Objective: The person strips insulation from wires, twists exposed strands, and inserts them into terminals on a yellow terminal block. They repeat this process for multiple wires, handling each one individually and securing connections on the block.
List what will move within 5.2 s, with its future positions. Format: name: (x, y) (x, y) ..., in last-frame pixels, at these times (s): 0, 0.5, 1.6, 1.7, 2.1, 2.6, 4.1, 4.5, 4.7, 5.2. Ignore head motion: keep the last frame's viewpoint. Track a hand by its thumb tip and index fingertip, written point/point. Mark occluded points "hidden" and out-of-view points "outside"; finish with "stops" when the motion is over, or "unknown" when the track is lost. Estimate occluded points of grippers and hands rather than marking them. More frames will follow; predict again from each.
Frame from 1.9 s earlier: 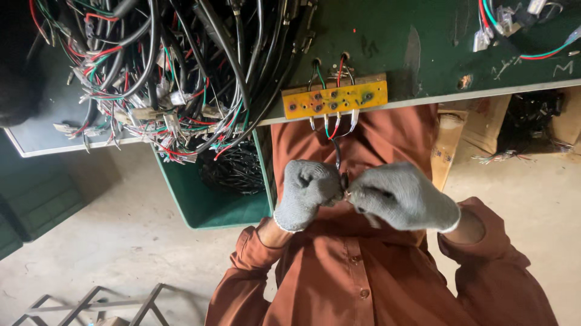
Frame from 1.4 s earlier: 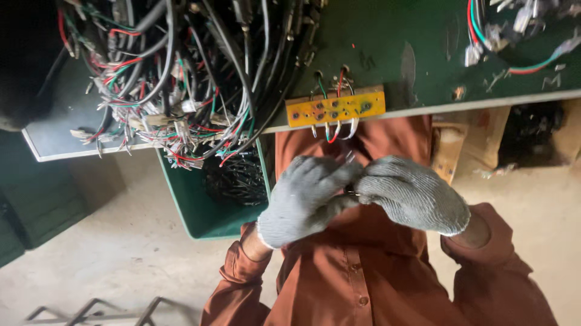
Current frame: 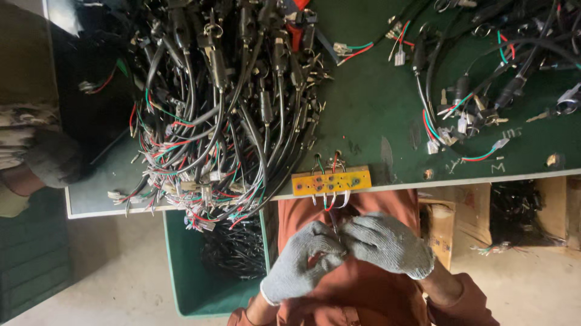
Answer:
black ignition switch with wire lead: (337, 233) (333, 228) (336, 228) (337, 228) (345, 229) (325, 284) hidden hidden hidden hidden
black ignition switch with wire lead and single key: hidden hidden hidden hidden hidden hidden outside outside outside (390, 12)
left hand: (339, 259)/(341, 250) (334, 245)/(333, 239) (344, 259)/(342, 251) (347, 260)/(346, 251) (365, 272)/(371, 262) (379, 321)/(386, 290) (240, 103)/(225, 82) stops
right hand: (362, 248)/(347, 238) (359, 246)/(343, 233) (451, 257)/(439, 259) (435, 259)/(428, 260) (391, 264)/(388, 235) (372, 286)/(358, 253) unknown

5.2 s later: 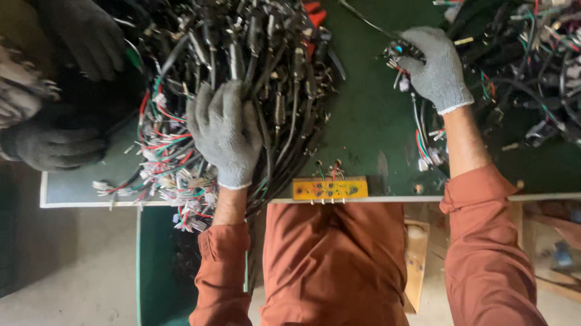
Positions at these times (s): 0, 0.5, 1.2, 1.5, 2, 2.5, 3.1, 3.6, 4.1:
black ignition switch with wire lead and single key: (392, 41) (417, 121) (415, 132) stops
black ignition switch with blue face and wire lead: hidden hidden (451, 22) (468, 22) (448, 101) (409, 192) (344, 227) (339, 223) (337, 221)
left hand: (246, 104)/(234, 81) (243, 103)/(232, 81) (242, 106)/(230, 84) (243, 105)/(232, 83) (240, 103)/(227, 80) (286, 183)/(299, 157) (340, 233)/(344, 221) (337, 232)/(336, 223) (327, 234)/(336, 209)
right hand: (395, 57)/(399, 34) (434, 125)/(431, 112) (431, 19)/(458, 17) (446, 16)/(451, 13) (457, 127)/(457, 114) (400, 215)/(400, 223) (341, 219)/(340, 208) (348, 217)/(348, 204) (351, 206)/(341, 210)

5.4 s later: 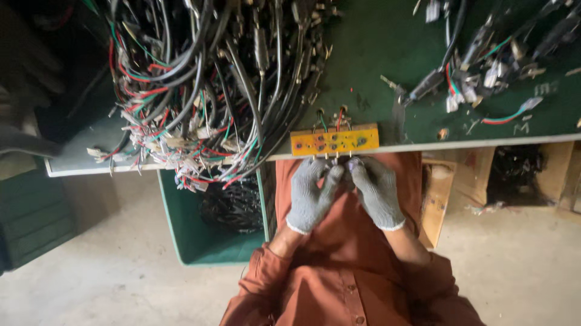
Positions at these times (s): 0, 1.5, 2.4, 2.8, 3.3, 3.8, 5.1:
black ignition switch with blue face and wire lead: (343, 174) (336, 175) (328, 171) (331, 173) (330, 176) (329, 179) (332, 167)
left hand: (339, 169)/(335, 170) (330, 166)/(327, 170) (316, 163)/(317, 170) (323, 163)/(317, 170) (319, 169)/(316, 170) (319, 172)/(316, 176) (317, 157)/(317, 159)
right hand: (353, 165)/(349, 164) (351, 157)/(347, 165) (340, 165)/(336, 167) (340, 164)/(339, 165) (338, 166)/(335, 161) (336, 171)/(337, 165) (358, 190)/(355, 164)

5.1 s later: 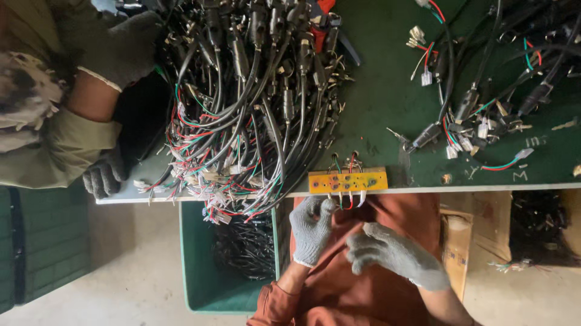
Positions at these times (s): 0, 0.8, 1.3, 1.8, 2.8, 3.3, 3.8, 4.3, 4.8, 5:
black ignition switch with blue face and wire lead: (346, 211) (405, 207) (337, 229) (346, 221) (333, 232) (347, 234) (348, 238) (342, 232) (370, 248) (361, 275)
pair of keys on a ring: hidden hidden hidden (412, 215) (516, 226) (383, 243) (445, 216) (372, 250) hidden hidden
left hand: (331, 200)/(331, 203) (336, 199)/(340, 203) (359, 244)/(365, 231) (353, 223)/(355, 223) (339, 243)/(347, 240) (358, 244)/(366, 233) (360, 248)/(362, 248) (352, 240)/(360, 230) (382, 272)/(391, 233) (342, 221)/(343, 180)
right hand: (371, 234)/(367, 208) (436, 213)/(439, 199) (372, 259)/(378, 261) (400, 208)/(402, 197) (464, 197)/(465, 194) (376, 239)/(379, 233) (447, 212)/(431, 220) (376, 248)/(371, 232) (400, 219)/(403, 210) (421, 215)/(426, 195)

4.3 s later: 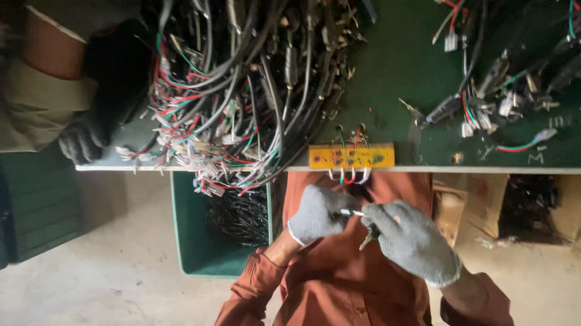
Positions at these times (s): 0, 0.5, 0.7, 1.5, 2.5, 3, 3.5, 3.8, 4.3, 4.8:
black ignition switch with blue face and wire lead: (339, 206) (366, 224) (356, 252) hidden hidden hidden hidden hidden hidden hidden
black ignition switch with wire lead: (496, 71) (496, 71) (496, 71) (524, 83) (365, 195) (355, 194) (354, 195) (353, 196) (347, 196) (348, 194)
left hand: (348, 214)/(357, 205) (377, 248)/(391, 211) (342, 198)/(346, 155) (327, 206)/(341, 183) (358, 204)/(358, 183) (345, 190)/(345, 187) (350, 188)/(343, 189) (351, 186)/(346, 186) (340, 183)/(336, 188) (340, 189)/(328, 175)
right hand: (372, 224)/(368, 208) (398, 195)/(402, 186) (423, 193)/(430, 174) (474, 107)/(498, 93) (372, 184)/(367, 182) (369, 189)/(364, 189) (360, 186)/(359, 188) (362, 183)/(362, 182) (362, 184)/(360, 183) (360, 184)/(356, 190)

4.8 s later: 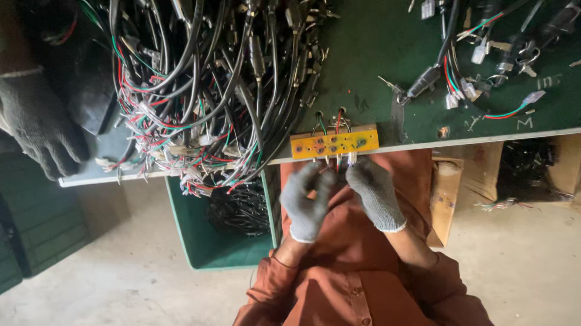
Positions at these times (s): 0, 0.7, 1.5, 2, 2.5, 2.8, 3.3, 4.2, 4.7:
black ignition switch with wire lead: (340, 177) (336, 174) (340, 177) (332, 176) (333, 177) (330, 175) (339, 171) (329, 195) (326, 192)
left hand: (331, 173)/(318, 161) (328, 173)/(320, 164) (344, 192)/(350, 180) (324, 169)/(319, 175) (320, 165)/(324, 174) (318, 162)/(317, 169) (329, 164)/(326, 162) (326, 162)/(326, 164) (325, 163)/(327, 166)
right hand: (352, 165)/(349, 172) (342, 164)/(334, 160) (350, 161)/(338, 153) (341, 167)/(341, 165) (338, 173)/(337, 161) (334, 170)/(335, 162) (338, 155)/(343, 146) (335, 206)/(342, 209) (334, 204)/(334, 199)

